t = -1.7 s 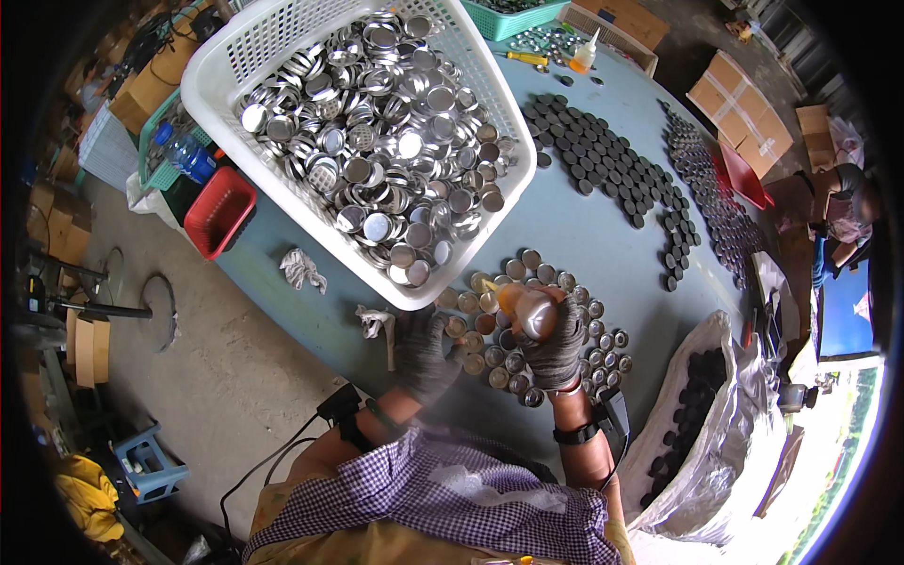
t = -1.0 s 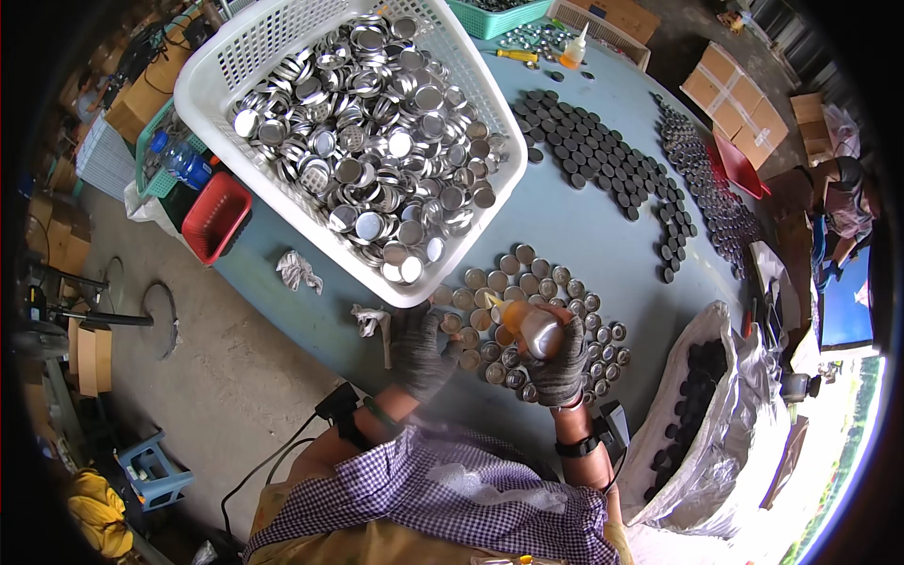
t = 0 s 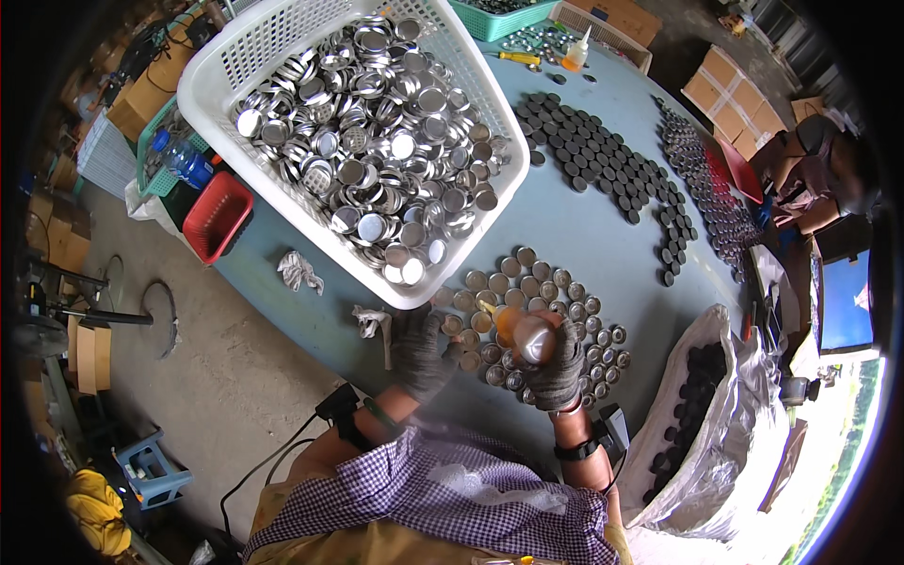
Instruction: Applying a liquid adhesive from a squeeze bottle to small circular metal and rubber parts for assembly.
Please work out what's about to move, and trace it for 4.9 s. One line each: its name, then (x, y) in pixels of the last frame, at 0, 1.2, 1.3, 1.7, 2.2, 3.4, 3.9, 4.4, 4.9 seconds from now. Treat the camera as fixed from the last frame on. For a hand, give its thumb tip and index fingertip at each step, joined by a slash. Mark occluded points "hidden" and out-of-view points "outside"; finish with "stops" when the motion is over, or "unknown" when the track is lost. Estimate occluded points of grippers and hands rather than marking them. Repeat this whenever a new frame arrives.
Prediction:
squeeze bottle of amber glue: (525, 333) (534, 330) (538, 337) (530, 353) (533, 361) (532, 360) (532, 352) (551, 347) (552, 357)
right hand: (499, 366)/(536, 313) (510, 353)/(545, 310) (514, 356)/(550, 314) (499, 377)/(542, 335) (505, 376)/(543, 340) (503, 376)/(538, 340) (504, 374)/(538, 333) (532, 359)/(563, 328) (535, 367)/(564, 339)

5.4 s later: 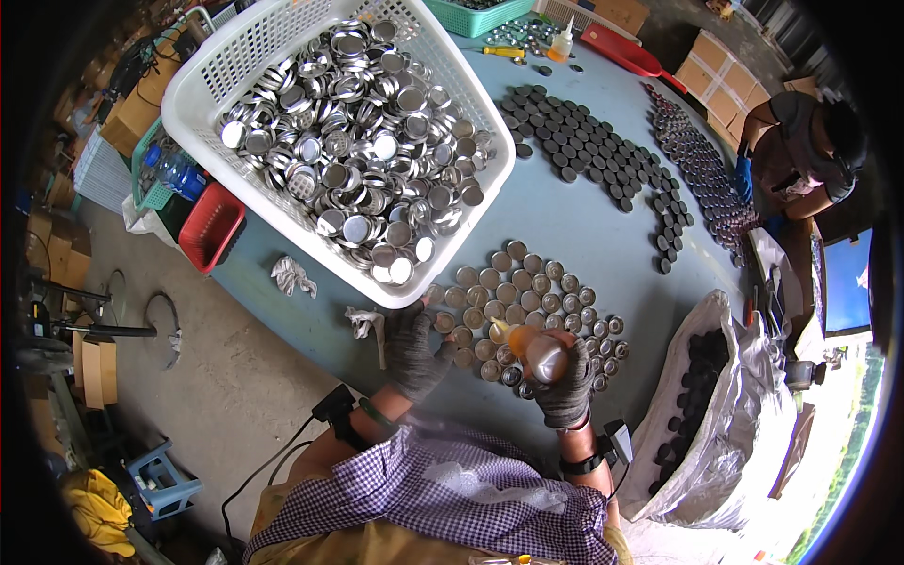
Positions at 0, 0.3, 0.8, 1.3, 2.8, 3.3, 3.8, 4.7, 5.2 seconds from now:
squeeze bottle of amber glue: (538, 352) (533, 342) (544, 338) (542, 349) (549, 379) (540, 373) (548, 367) (558, 370) (568, 373)
right hand: (519, 368)/(547, 333) (516, 359)/(543, 324) (522, 352)/(554, 318) (522, 363)/(552, 329) (531, 390)/(560, 361) (519, 387)/(548, 355) (524, 379)/(555, 347) (537, 381)/(567, 352) (551, 380)/(585, 356)

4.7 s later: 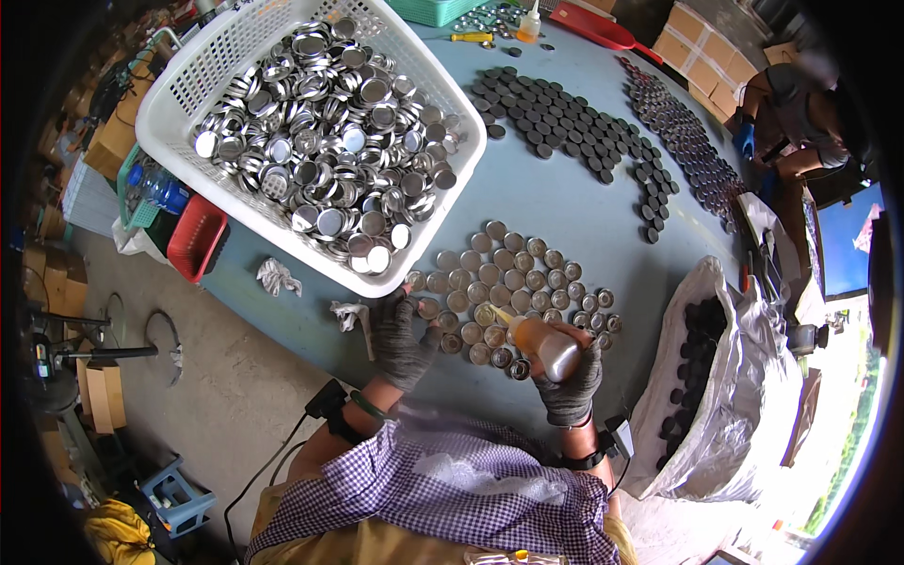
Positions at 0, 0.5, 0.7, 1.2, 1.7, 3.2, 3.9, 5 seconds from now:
squeeze bottle of amber glue: (547, 347) (558, 350) (559, 351) (555, 361) (548, 352) (571, 338) (570, 341) (567, 329)
right hand: (526, 360)/(554, 329) (541, 359)/(574, 331) (541, 359)/(573, 331) (540, 371)/(567, 344) (534, 363)/(558, 334) (551, 348)/(586, 324) (554, 349)/(584, 326) (549, 338)/(579, 314)

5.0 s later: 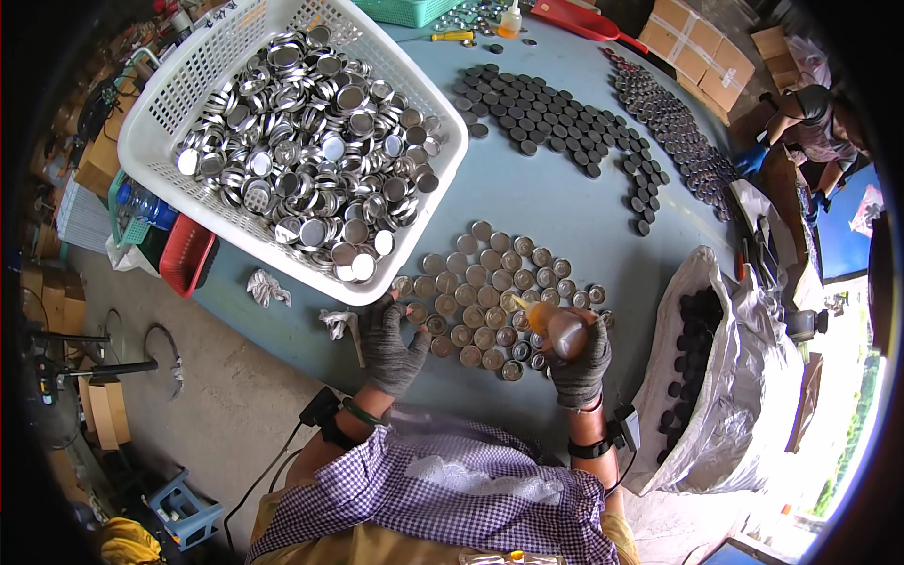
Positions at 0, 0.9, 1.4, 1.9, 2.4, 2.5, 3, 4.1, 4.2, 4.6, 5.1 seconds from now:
squeeze bottle of amber glue: (558, 328) (542, 327) (541, 330) (531, 333) (535, 322) (538, 325) (532, 328) (551, 308) (552, 310) (547, 318) (541, 303)
right hand: (540, 338)/(569, 312) (528, 340)/(555, 307) (524, 343)/(548, 310) (515, 350)/(538, 314) (516, 338)/(541, 304) (521, 340)/(544, 306) (515, 343)/(542, 308) (533, 320)/(562, 292) (534, 321)/(562, 294) (532, 331)/(555, 300) (529, 320)/(551, 289)

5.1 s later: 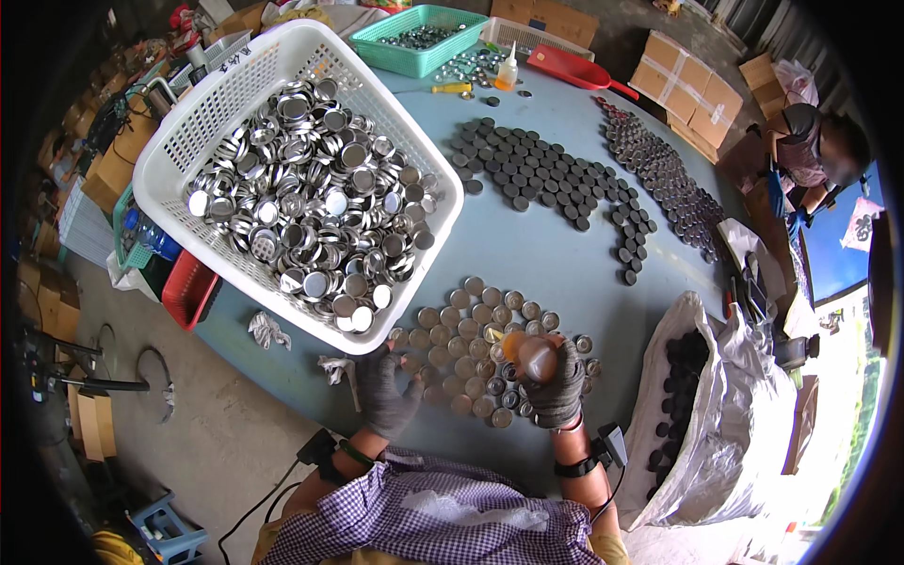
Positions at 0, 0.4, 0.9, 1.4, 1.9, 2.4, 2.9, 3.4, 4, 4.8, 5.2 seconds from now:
squeeze bottle of amber glue: (530, 355) (540, 360) (534, 360) (527, 336) (529, 339) (522, 345) (521, 330) (528, 342) (523, 348) (518, 354) (513, 359)
right hand: (517, 370)/(539, 341) (521, 373)/(549, 344) (518, 375)/(541, 344) (510, 347)/(536, 317) (509, 355)/(537, 321) (509, 358)/(530, 325) (506, 344)/(529, 316) (511, 355)/(537, 321) (505, 362)/(530, 332) (503, 370)/(525, 338) (495, 375)/(514, 344)

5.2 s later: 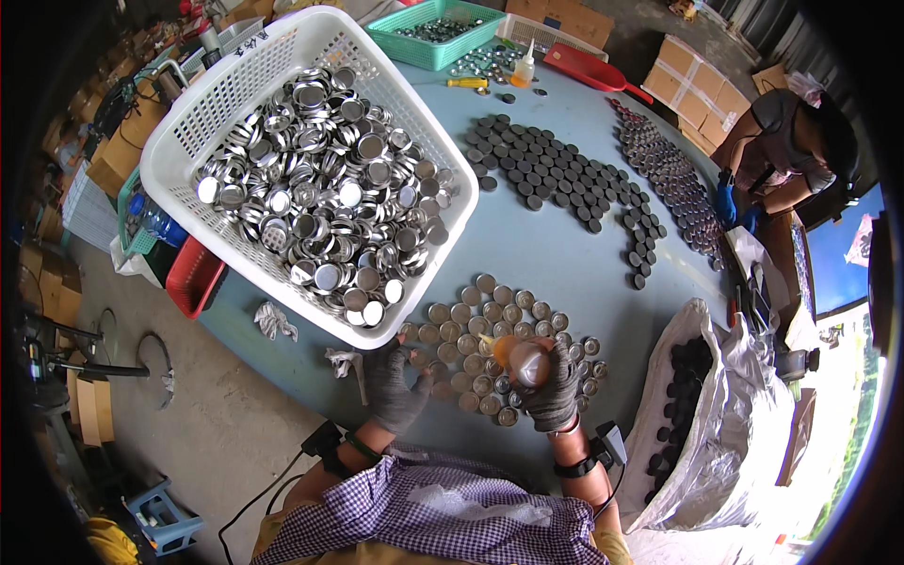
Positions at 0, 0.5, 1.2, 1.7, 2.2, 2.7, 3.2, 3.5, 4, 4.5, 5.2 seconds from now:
squeeze bottle of amber glue: (523, 359) (520, 346) (524, 349) (552, 317) (551, 322) (544, 324) (543, 312) (550, 318) (546, 309) (531, 299) (525, 309)
right hand: (504, 374)/(525, 343) (502, 364)/(524, 328) (508, 366)/(535, 332) (539, 323)/(561, 303) (538, 326)/(561, 307) (530, 331)/(557, 309) (529, 319)/(553, 298) (536, 323)/(559, 306) (530, 319)/(559, 293) (517, 306)/(543, 284) (514, 318)/(538, 292)

